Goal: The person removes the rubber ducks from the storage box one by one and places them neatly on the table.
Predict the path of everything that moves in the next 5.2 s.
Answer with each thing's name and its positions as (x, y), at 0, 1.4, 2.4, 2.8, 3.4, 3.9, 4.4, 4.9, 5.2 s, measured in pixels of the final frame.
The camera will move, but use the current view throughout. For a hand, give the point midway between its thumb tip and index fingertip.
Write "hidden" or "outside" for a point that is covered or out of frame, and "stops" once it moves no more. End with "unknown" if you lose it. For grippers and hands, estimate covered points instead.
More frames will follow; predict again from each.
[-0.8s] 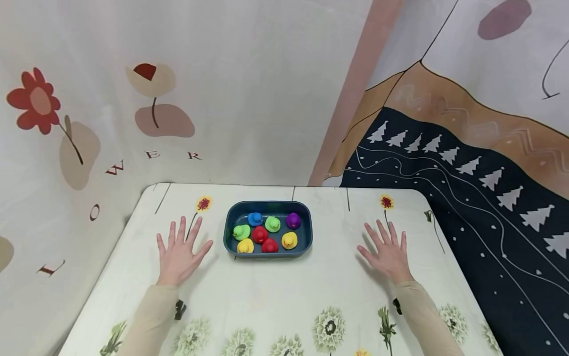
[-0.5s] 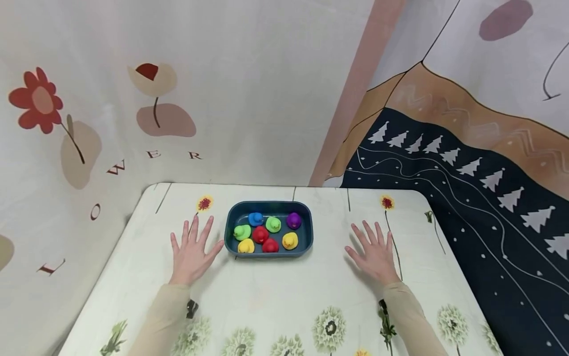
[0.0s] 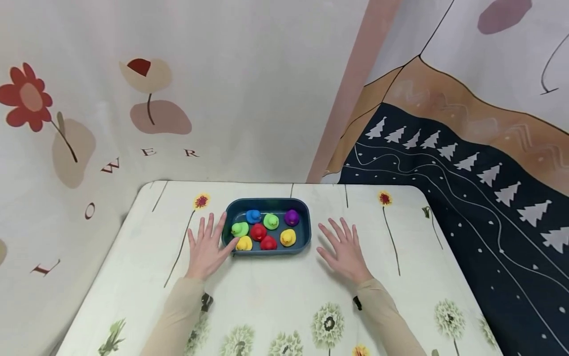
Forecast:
yellow rubber duck: (288, 237) (288, 237) (285, 236) (286, 236) (291, 232) (299, 225) (318, 224) (326, 224) (325, 223)
right hand: (312, 237) (276, 237) (274, 236) (275, 236) (281, 230) (292, 224) (312, 223) (319, 221) (318, 220)

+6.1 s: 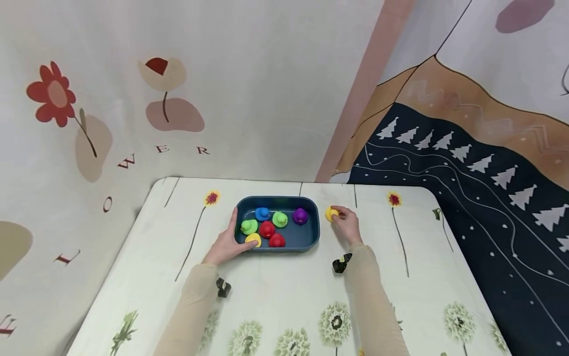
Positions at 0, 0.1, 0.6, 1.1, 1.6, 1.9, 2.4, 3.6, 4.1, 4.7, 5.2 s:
right hand: (325, 211) (325, 211) (334, 205) (328, 198) (312, 201) (302, 206) (287, 216) (268, 234) (267, 242) (268, 239) (270, 231)

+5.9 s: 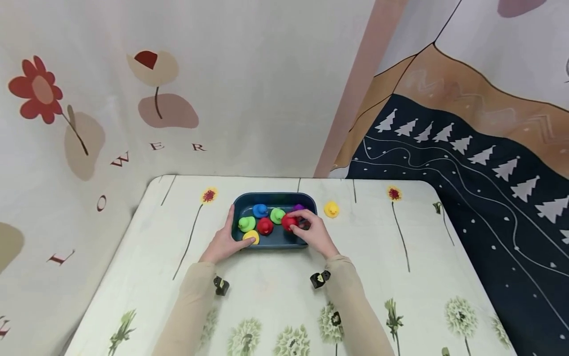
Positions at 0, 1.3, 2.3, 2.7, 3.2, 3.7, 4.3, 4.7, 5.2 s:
red rubber duck: (290, 222) (324, 217) (346, 213) stops
right hand: (281, 221) (320, 217) (340, 212) (342, 209) (344, 210) (343, 209) (338, 210) (321, 214) (304, 215)

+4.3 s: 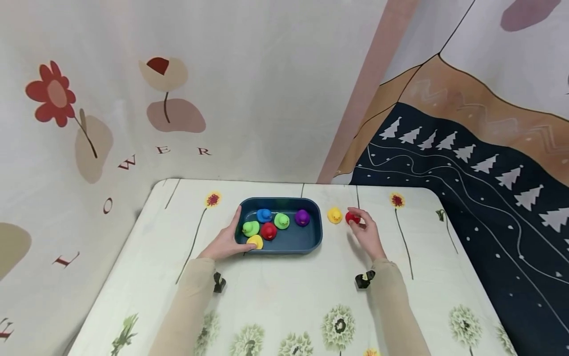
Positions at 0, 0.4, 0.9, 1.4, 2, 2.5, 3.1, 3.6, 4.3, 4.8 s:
red rubber duck: (269, 231) (269, 231) (269, 231) (269, 231) (269, 231) (268, 230) (268, 235) (270, 237) (277, 231) (288, 232)
right hand: (342, 215) (326, 219) (309, 220) (290, 221) (265, 228) (257, 228) (258, 234) (260, 237) (269, 232) (280, 231)

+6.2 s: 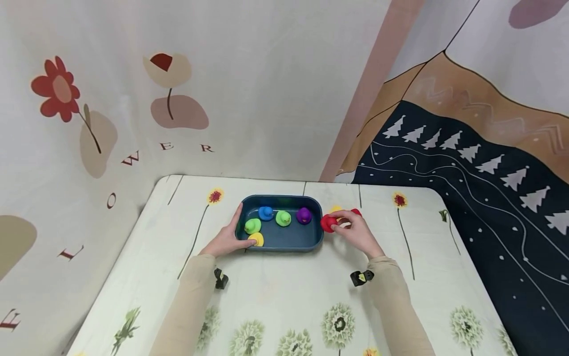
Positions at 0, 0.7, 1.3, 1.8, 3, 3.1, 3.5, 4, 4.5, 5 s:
red rubber duck: (329, 223) (352, 224) (371, 230) (379, 221) (373, 219) stops
right hand: (323, 222) (346, 221) (365, 227) (375, 217) (369, 217) (369, 217) (376, 208) (359, 207) (334, 215) (313, 219)

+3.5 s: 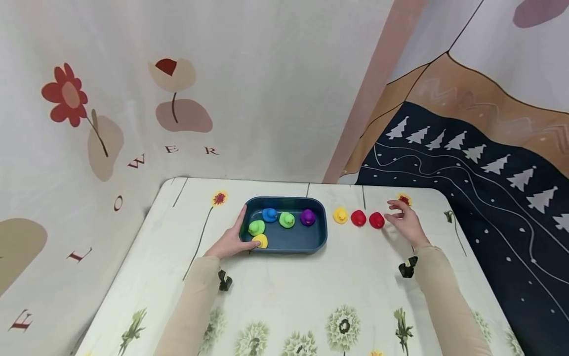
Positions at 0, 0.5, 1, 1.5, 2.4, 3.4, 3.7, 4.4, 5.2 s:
yellow rubber duck: (260, 241) (260, 241) (260, 241) (260, 241) (260, 241) (258, 240) (258, 239) (262, 236) (275, 234)
right hand: (380, 209) (363, 208) (337, 216) (316, 220) (278, 231) (252, 241) (248, 242) (253, 238) (265, 235)

